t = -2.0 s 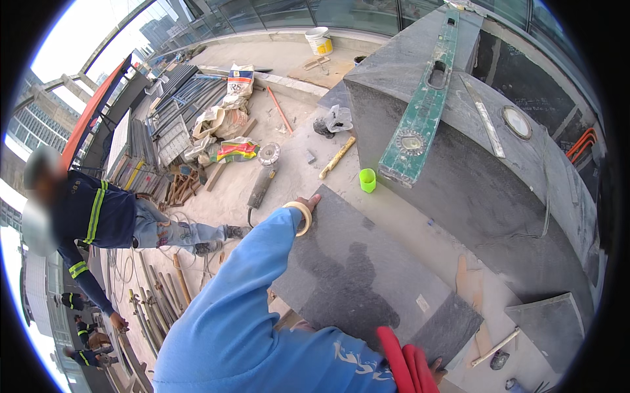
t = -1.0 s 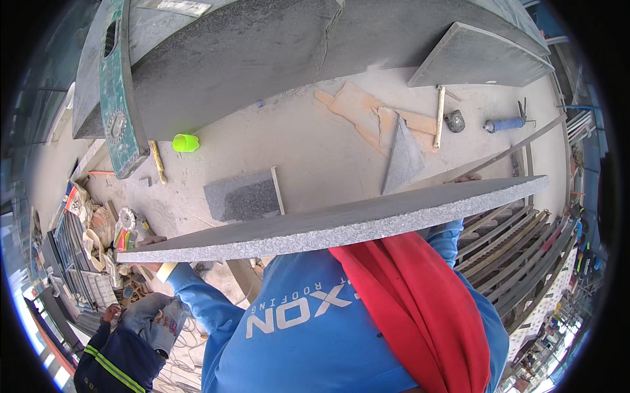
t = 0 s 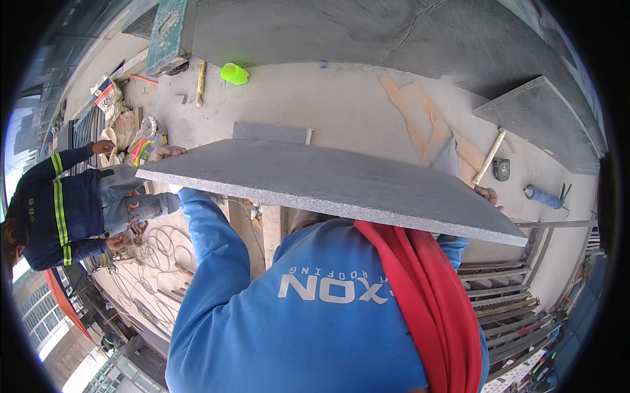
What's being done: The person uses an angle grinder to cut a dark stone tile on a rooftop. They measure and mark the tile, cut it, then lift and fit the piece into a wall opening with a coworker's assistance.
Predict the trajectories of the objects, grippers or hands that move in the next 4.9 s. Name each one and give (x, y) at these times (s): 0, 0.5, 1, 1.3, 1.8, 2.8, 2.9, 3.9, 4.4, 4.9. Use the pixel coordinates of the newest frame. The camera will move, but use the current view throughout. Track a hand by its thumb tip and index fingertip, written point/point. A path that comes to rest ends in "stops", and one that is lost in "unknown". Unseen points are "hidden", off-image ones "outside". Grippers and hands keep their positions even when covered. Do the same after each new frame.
large dark gray stone tile: (325, 183) (325, 166) (301, 152) (295, 152) (318, 159) (326, 160) (326, 160) (250, 157) (258, 190) (257, 190)
left hand: (162, 155)/(169, 152) (145, 159)/(169, 136) (137, 148)/(155, 125) (128, 162)/(142, 129) (146, 117)/(145, 107) (137, 120)/(137, 111) (137, 120)/(137, 111) (148, 123)/(165, 123) (168, 213)/(170, 194) (151, 209)/(170, 185)
right hand: (504, 213)/(491, 192) (544, 227)/(530, 199) (552, 205)/(543, 180) (552, 206)/(547, 182) (550, 198)/(550, 183) (547, 200)/(548, 186) (547, 200)/(548, 186) (446, 154)/(499, 183) (426, 229)/(430, 220) (428, 224)/(430, 220)

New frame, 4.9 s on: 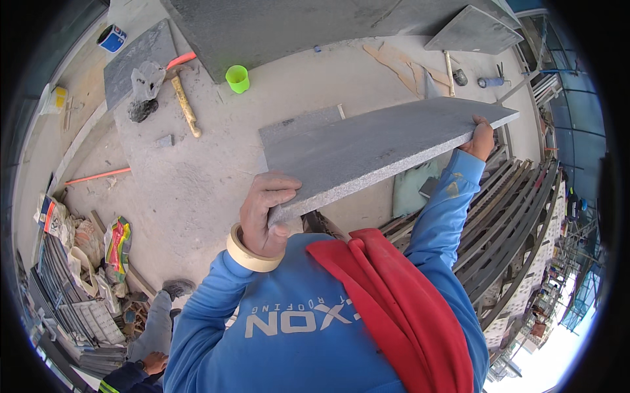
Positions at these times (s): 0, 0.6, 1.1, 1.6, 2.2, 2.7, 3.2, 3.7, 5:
large dark gray stone tile: (379, 147) (385, 132) (375, 129) (384, 107) (378, 118) (392, 163) (401, 199) (400, 228) (305, 174)
left hand: (286, 236)/(290, 190) (246, 178)/(287, 156) (249, 153)/(272, 165) (248, 138)/(262, 148) (251, 141)/(267, 141) (271, 160)/(281, 166) (294, 187)/(301, 189) (321, 231)/(327, 231) (278, 153)/(279, 150)
right hand: (476, 115)/(471, 116) (474, 99)/(471, 107) (469, 99)/(469, 102) (460, 89)/(467, 95) (461, 85)/(467, 94) (442, 169)/(436, 162) (443, 220)/(441, 210) (439, 235)/(436, 229) (362, 162)/(361, 151)

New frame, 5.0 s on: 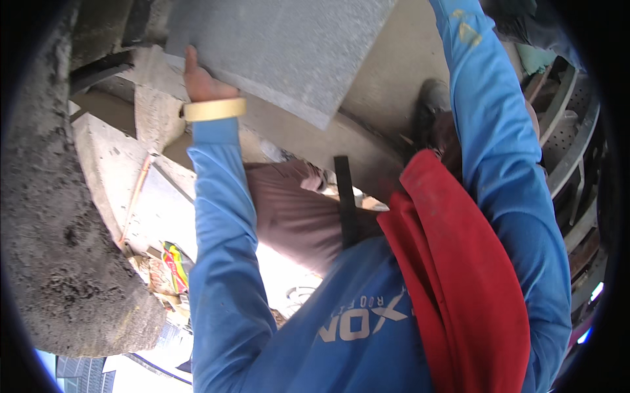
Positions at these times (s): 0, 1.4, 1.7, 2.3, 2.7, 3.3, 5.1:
large dark gray stone tile: (290, 34) (185, 22) (186, 7) (181, 5) (174, 4) (130, 23) (95, 11)
left hand: (191, 47)/(207, 39) (145, 68)/(157, 61) (147, 61)/(160, 56) (141, 67)/(153, 60) (148, 80)/(153, 74) (120, 88)/(118, 95) (58, 103)/(56, 113)

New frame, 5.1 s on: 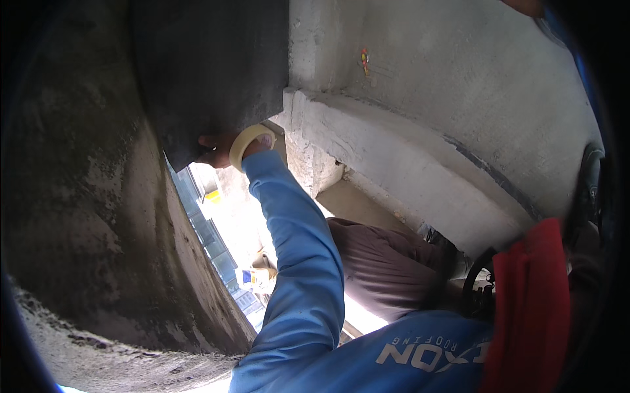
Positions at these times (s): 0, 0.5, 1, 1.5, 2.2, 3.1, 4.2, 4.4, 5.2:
large dark gray stone tile: (212, 54) (213, 10) outside outside outside outside outside outside (212, 2)
left hand: (192, 140)/(192, 147) (196, 144)/(195, 149) (197, 142)/(196, 154) (197, 144)/(198, 150) (202, 144)/(206, 151) (205, 146)/(209, 150) (198, 147)/(208, 148) (195, 149)/(208, 147) (189, 164)/(199, 149)

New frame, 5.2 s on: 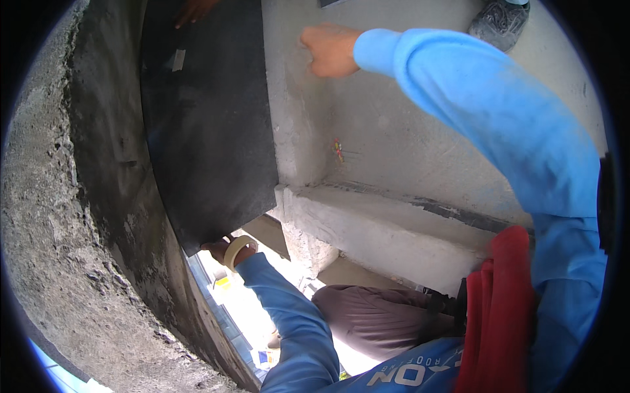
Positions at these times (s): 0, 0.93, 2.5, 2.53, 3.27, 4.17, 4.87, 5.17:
large dark gray stone tile: (207, 108) (208, 111) (325, 68) (323, 68) (460, 61) hidden hidden hidden
left hand: (201, 253)/(209, 240) (204, 253)/(213, 242) (274, 252)/(285, 249) (273, 251)/(284, 247) (382, 292)/(407, 279) unknown
right hand: (314, 66)/(311, 46) (351, 57)/(352, 51) (301, 180)/(312, 162) (302, 180)/(313, 162) (489, 289)/(490, 247) unknown

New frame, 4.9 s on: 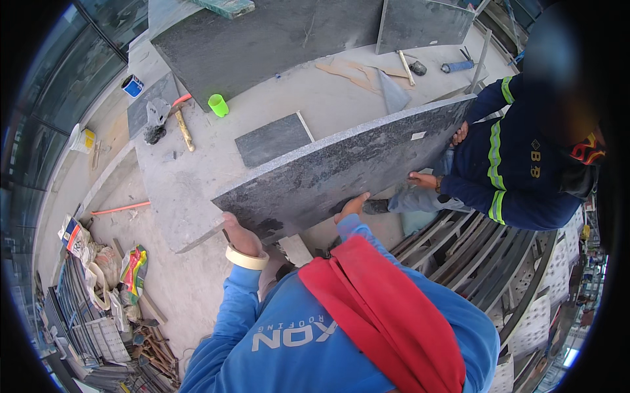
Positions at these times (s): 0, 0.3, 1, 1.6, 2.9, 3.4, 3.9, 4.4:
large dark gray stone tile: (345, 172) (329, 153) (334, 155) (331, 150) (326, 129) (327, 129) (334, 128) (341, 124)
left hand: (218, 209)/(230, 194) (231, 159)/(237, 164) (248, 164)/(246, 175) (262, 204)/(255, 208) (288, 190)/(262, 170) (278, 186)/(260, 162) (279, 191)/(258, 168) (321, 165)/(288, 146)
right hand: (369, 192)/(353, 203) (360, 193)/(359, 208) (352, 198)/(358, 199) (354, 184)/(362, 189) (359, 202)/(363, 201) (406, 190)/(408, 186) (371, 121)/(376, 116) (420, 104)/(427, 107)

